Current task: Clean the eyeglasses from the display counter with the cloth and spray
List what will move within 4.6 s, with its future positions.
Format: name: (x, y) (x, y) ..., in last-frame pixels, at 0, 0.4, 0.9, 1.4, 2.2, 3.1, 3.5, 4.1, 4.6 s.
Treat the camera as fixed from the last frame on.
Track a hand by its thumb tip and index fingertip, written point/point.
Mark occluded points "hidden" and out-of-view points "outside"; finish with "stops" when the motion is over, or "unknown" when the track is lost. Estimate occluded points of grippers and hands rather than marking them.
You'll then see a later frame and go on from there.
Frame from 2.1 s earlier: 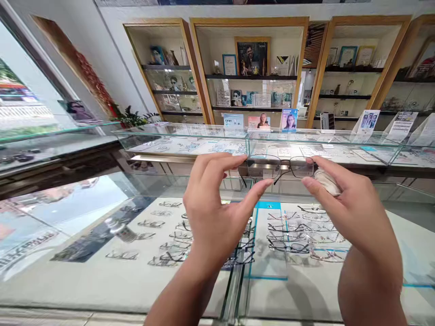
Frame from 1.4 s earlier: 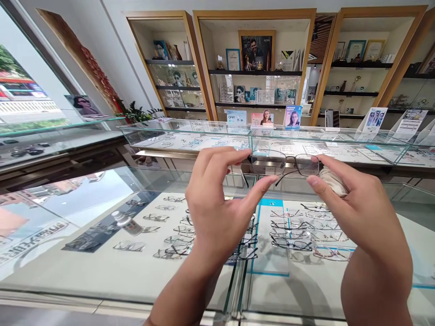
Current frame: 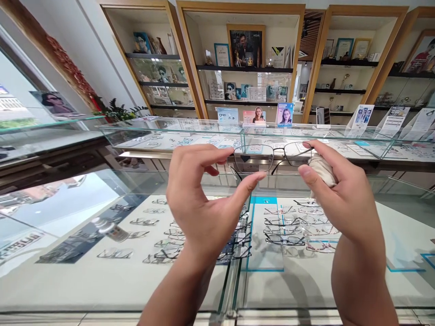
cream cleaning cloth: (322, 170) (321, 170) (329, 175) (326, 172) (313, 166) (323, 168) (316, 175) stops
left hand: (262, 173)/(238, 152) (264, 173)/(238, 154) (254, 166)/(234, 145) (257, 165)/(231, 146) (262, 162)/(237, 140) (259, 159)/(238, 142) (261, 159)/(237, 144) (266, 164)/(240, 143) (268, 166)/(239, 143)
right hand: (302, 166)/(301, 142) (301, 166)/(299, 142) (294, 171)/(303, 150) (296, 169)/(301, 147) (291, 163)/(294, 147) (307, 154)/(308, 144) (321, 145)/(311, 156) (325, 145)/(312, 144) (322, 145)/(304, 147)

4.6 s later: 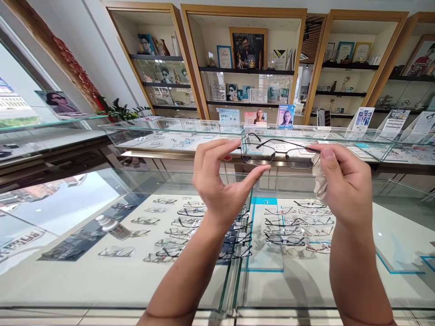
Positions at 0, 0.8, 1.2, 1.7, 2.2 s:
thin dark metal-frame eyeglasses: (280, 154) (278, 152) (276, 155) (272, 157) (271, 155)
left hand: (269, 167)/(241, 144) (267, 163)/(243, 138) (268, 164)/(240, 142) (269, 167)/(236, 147) (260, 160)/(230, 145)
right hand: (322, 147)/(305, 149) (322, 146)/(305, 151) (316, 145)/(309, 155) (309, 145)/(304, 163) (327, 141)/(307, 157)

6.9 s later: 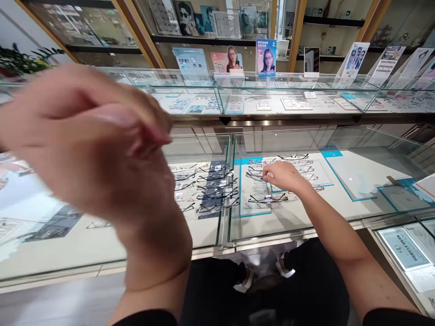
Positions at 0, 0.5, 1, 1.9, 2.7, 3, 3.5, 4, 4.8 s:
black thin-rimmed eyeglasses: (262, 176) (255, 150) (253, 166) (252, 166) (255, 168) (255, 168) (256, 173) (257, 172) (260, 170)
cream cleaning cloth: hidden (274, 158) (265, 155) (266, 158) (269, 177) (271, 180) (271, 181) (272, 180) (277, 176)
left hand: (151, 108)/(175, 130) (239, 160)/(239, 163) (253, 168)/(249, 171) (253, 167)/(249, 167) (254, 169)/(250, 166) (254, 170)/(250, 167) (252, 167)/(250, 169) (252, 170)/(250, 170) (251, 165)/(248, 166)
right hand: (266, 175)/(264, 178) (264, 156)/(260, 157) (258, 162)/(253, 164) (260, 163)/(254, 165) (255, 166)/(258, 169) (255, 167)/(257, 170) (254, 171)/(258, 174) (256, 170)/(259, 173) (260, 166)/(264, 170)

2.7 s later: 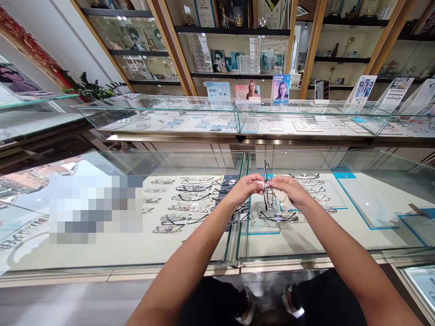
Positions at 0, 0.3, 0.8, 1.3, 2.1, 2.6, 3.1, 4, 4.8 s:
black thin-rimmed eyeglasses: (267, 185) (267, 185) (268, 189) (269, 189) (272, 187) (273, 180) (270, 180) (268, 184) (277, 169)
cream cleaning cloth: (280, 195) (281, 198) (282, 199) (283, 198) (288, 194) (286, 190) (282, 192) (283, 196) (288, 184)
left hand: (266, 186)/(261, 183) (265, 187)/(262, 184) (263, 184)/(262, 186) (264, 187)/(261, 187) (262, 182)/(260, 183) (254, 174)/(254, 172) (268, 179)/(265, 182) (266, 185)/(264, 185) (255, 172)/(253, 174)
right hand: (267, 183)/(269, 187) (267, 184)/(268, 187) (265, 188)/(269, 191) (267, 187)/(270, 190) (272, 183)/(275, 187) (274, 177)/(276, 180) (270, 179)/(274, 183) (266, 183)/(270, 188) (280, 165)/(280, 170)

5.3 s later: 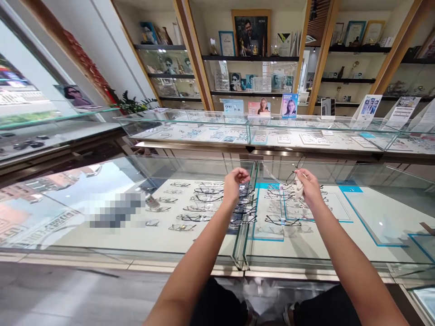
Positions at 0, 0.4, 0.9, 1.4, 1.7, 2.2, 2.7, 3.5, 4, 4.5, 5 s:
black thin-rimmed eyeglasses: (291, 174) (297, 173) (299, 172) (300, 172) (303, 168) (295, 171) (292, 175) (282, 185) (274, 191) (279, 184) (278, 183)
cream cleaning cloth: (299, 186) (305, 179) (308, 177) (309, 176) (308, 179) (297, 179) (288, 180) (285, 194) (279, 199) (280, 191) (277, 191)
small white spray bottle: (151, 202) (151, 202) (151, 202) (151, 202) (144, 194) (232, 172) (244, 179) (247, 182) (258, 188) (261, 193) (263, 195)
left hand: (240, 171)/(242, 177) (154, 191)/(160, 202) (140, 195)/(139, 197) (143, 193)/(138, 195) (164, 194)/(154, 193) (225, 158)/(240, 172) (234, 165)/(248, 185) (245, 174)/(254, 188) (267, 187)/(262, 193) (272, 195)/(265, 197) (274, 199)/(266, 199)
right hand: (296, 169)/(296, 173) (299, 168)/(302, 171) (302, 166)/(305, 170) (303, 165)/(305, 169) (304, 163)/(306, 167) (299, 168)/(301, 169) (292, 177)/(294, 179) (280, 186)/(284, 190) (272, 195)/(276, 199) (281, 184)/(284, 188) (280, 187)/(282, 190)

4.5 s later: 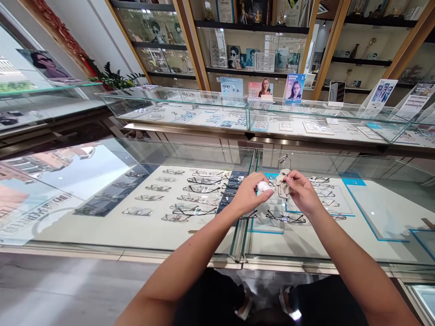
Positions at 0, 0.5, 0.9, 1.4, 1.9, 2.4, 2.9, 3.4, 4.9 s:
cream cleaning cloth: (283, 184) (281, 184) (282, 183) (282, 182) (280, 182) (280, 183) (279, 184) (274, 186) (277, 191)
small white spray bottle: (264, 187) (266, 190) (213, 153) (160, 176) (113, 196) (116, 202) stops
left hand: (275, 188)/(266, 189) (276, 193)/(267, 191) (224, 153)/(222, 157) unknown

